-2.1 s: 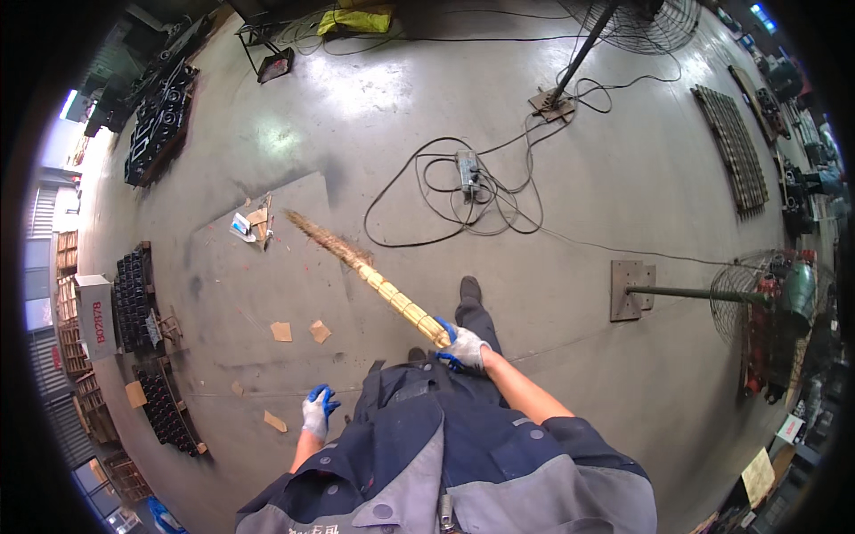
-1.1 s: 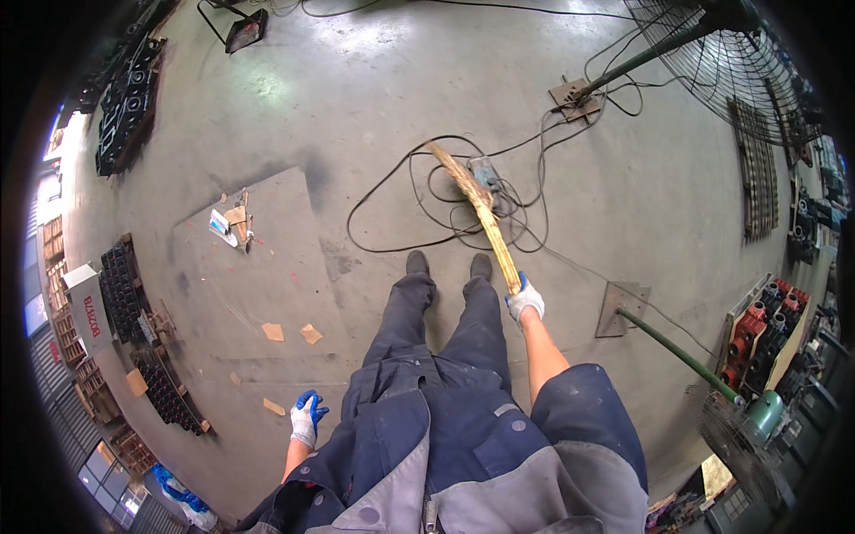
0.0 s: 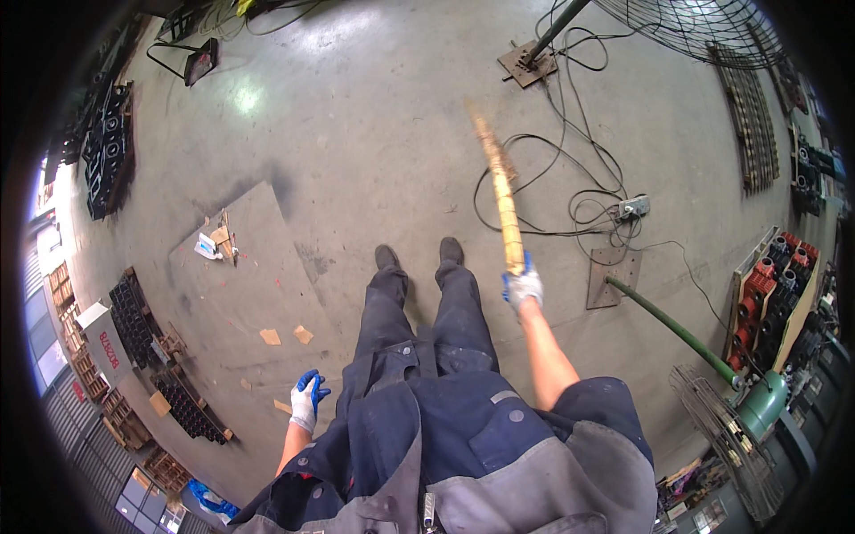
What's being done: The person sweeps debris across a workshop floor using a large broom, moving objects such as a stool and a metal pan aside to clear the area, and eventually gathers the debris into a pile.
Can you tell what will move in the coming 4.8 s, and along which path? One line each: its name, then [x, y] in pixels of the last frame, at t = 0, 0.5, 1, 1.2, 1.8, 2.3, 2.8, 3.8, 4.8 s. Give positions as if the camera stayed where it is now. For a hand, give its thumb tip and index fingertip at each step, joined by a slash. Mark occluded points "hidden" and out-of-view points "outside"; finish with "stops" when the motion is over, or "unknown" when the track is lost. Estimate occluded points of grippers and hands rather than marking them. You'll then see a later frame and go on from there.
straw broom: [501, 184] [394, 198] [570, 137] [457, 135] [461, 99] [275, 210] [348, 32] [189, 130] [156, 162]
left hand: [314, 378]/[315, 372] [294, 371]/[297, 366] [286, 382]/[288, 377] [290, 369]/[293, 366] [322, 384]/[325, 380] [291, 381]/[294, 377] [268, 348]/[272, 345] [272, 339]/[279, 337] [235, 311]/[248, 308]
right hand: [506, 275]/[519, 261] [445, 278]/[451, 253] [549, 174]/[535, 176] [453, 200]/[464, 196] [453, 156]/[457, 145] [332, 233]/[331, 211] [351, 73]/[356, 65] [208, 150]/[208, 140] [169, 164]/[169, 162]

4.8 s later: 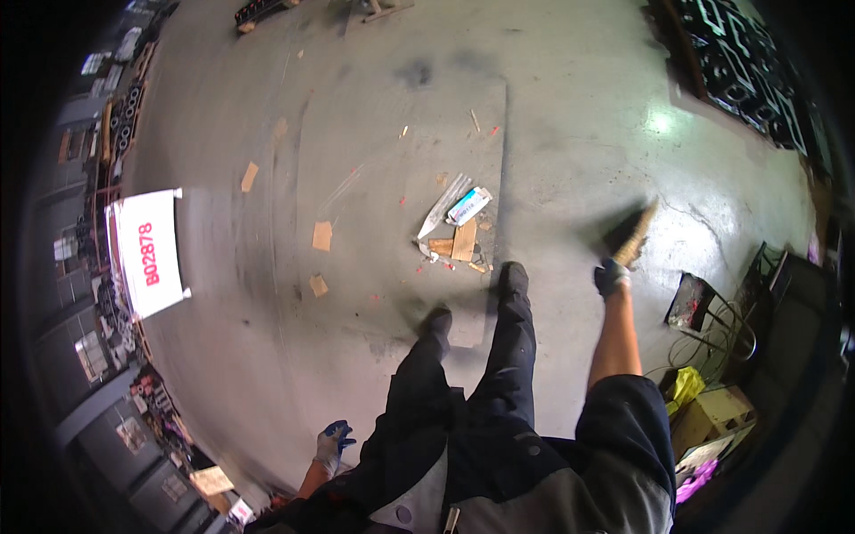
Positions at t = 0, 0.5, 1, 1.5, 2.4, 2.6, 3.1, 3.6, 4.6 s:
straw broom: [636, 236] [452, 221] [572, 244] [442, 283] [476, 333] [503, 359] [409, 295] [445, 407] [345, 369]
blue and white packet: [469, 206] [436, 230] [363, 257] stops
bunch of cardboard and plastic scraps: [458, 242] [466, 246] [436, 255] [423, 261] [382, 241] stops
left hand: [340, 425]/[342, 420] [396, 457]/[397, 450] [421, 459]/[423, 453] [430, 489]/[433, 484] [531, 471]/[531, 467] [543, 483]/[543, 478] [587, 474]/[587, 468] [532, 490]/[533, 485] [491, 503]/[495, 497]
right hand: [606, 261]/[610, 264] [449, 292]/[454, 282] [572, 321]/[585, 298] [429, 321]/[435, 321] [559, 331]/[560, 325] [556, 333]/[557, 324] [472, 280]/[468, 267] [449, 373]/[445, 368] [357, 334]/[357, 327]

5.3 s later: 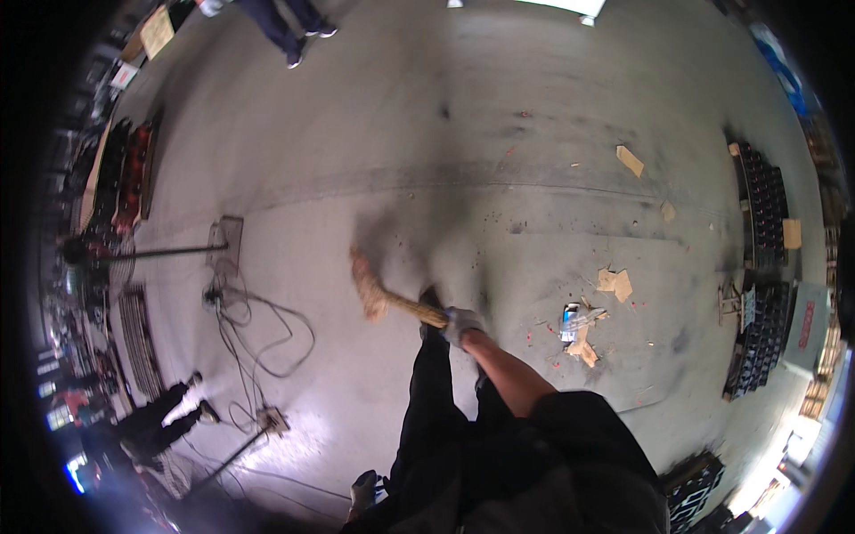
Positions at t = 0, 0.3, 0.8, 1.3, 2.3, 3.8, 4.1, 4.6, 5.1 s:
straw broom: [386, 296] [436, 238] [535, 182] [581, 204] [614, 187] [686, 259] [704, 225] [693, 278] [726, 232]
left hand: [378, 479]/[373, 471] [329, 459]/[329, 458] [323, 405]/[322, 402] [325, 365]/[325, 365] [317, 204]/[315, 211] [553, 77]/[548, 79] [608, 51]/[600, 55] [669, 74]/[662, 74] [717, 93]/[715, 97]
right hand: [446, 324]/[450, 315] [492, 282]/[497, 279] [547, 267]/[559, 264] [588, 271]/[593, 274] [605, 234]/[607, 242] [657, 270]/[650, 279] [683, 244]/[680, 252] [678, 259]/[670, 269] [709, 244]/[705, 249]

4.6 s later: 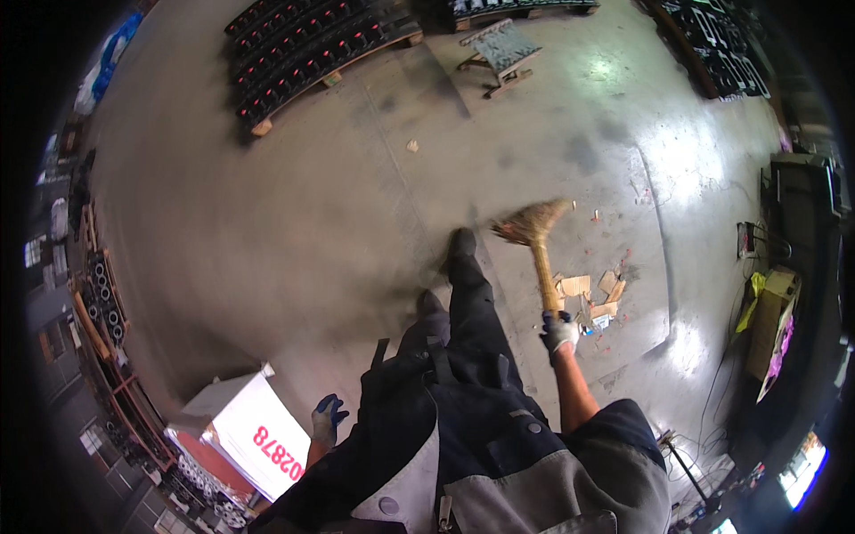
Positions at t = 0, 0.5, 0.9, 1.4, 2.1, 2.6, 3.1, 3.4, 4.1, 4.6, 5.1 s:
straw broom: [537, 242] [429, 167] [592, 233] [598, 115] [630, 254] [613, 217] [569, 327] [467, 342] [581, 327] [517, 397] [603, 362]
small cardboard scrap: [555, 308] [555, 308] [555, 308] [555, 308] [555, 308] [555, 308] [555, 308] [555, 308] [572, 315] [580, 310] [580, 310]
left hand: [335, 404]/[334, 398] [285, 350]/[285, 339] [264, 253]/[266, 250] [346, 177]/[347, 175] [400, 108]/[397, 110] [451, 50]/[450, 54] [531, 74]/[524, 76] [586, 102]/[579, 102] [648, 117]/[641, 115] [656, 145]/[647, 140] [666, 173]/[658, 168]
right hand: [542, 311]/[551, 309] [475, 214]/[480, 209] [572, 283]/[575, 291] [585, 178]/[586, 183] [601, 286]/[597, 291] [583, 264]/[583, 272] [495, 323]/[489, 343] [432, 298]/[429, 302] [573, 283]/[570, 286] [521, 355]/[518, 357] [575, 344]/[571, 349]

